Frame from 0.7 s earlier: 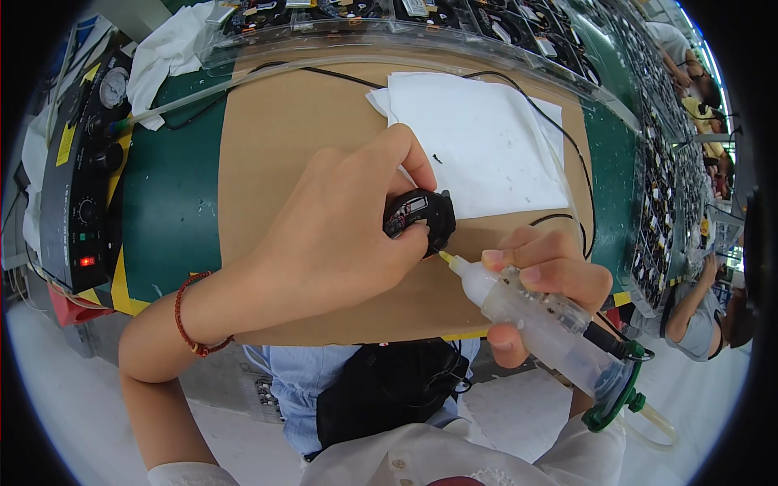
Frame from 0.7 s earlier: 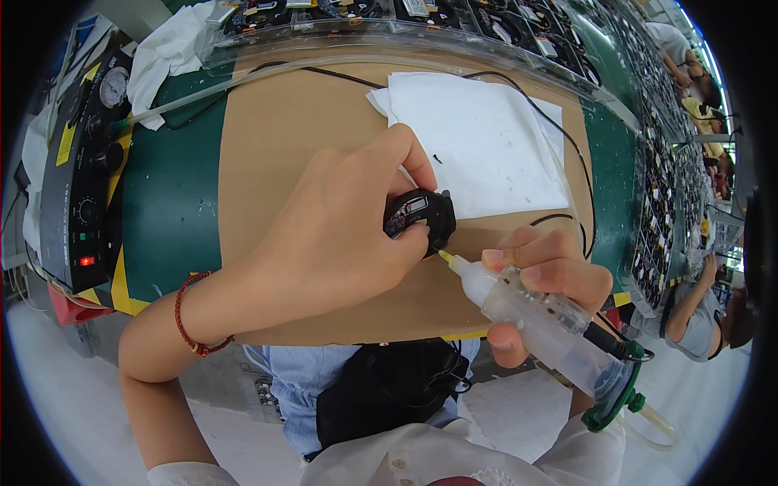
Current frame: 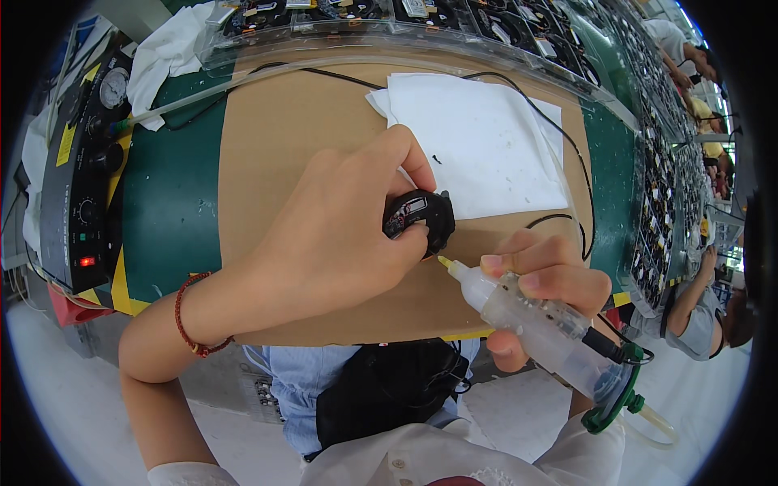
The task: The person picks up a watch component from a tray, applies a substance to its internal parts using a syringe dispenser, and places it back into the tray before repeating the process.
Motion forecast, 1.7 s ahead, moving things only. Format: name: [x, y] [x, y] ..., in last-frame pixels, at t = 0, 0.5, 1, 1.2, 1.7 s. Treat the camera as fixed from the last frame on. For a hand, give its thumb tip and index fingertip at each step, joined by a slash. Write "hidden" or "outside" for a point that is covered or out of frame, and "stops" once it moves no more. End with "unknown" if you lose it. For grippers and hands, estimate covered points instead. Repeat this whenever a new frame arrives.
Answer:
clear syringe dispenser with green cap: [543, 333] [551, 315] stops
right hand: [473, 354]/[522, 282] [478, 335]/[546, 260] [471, 323]/[533, 251] stops

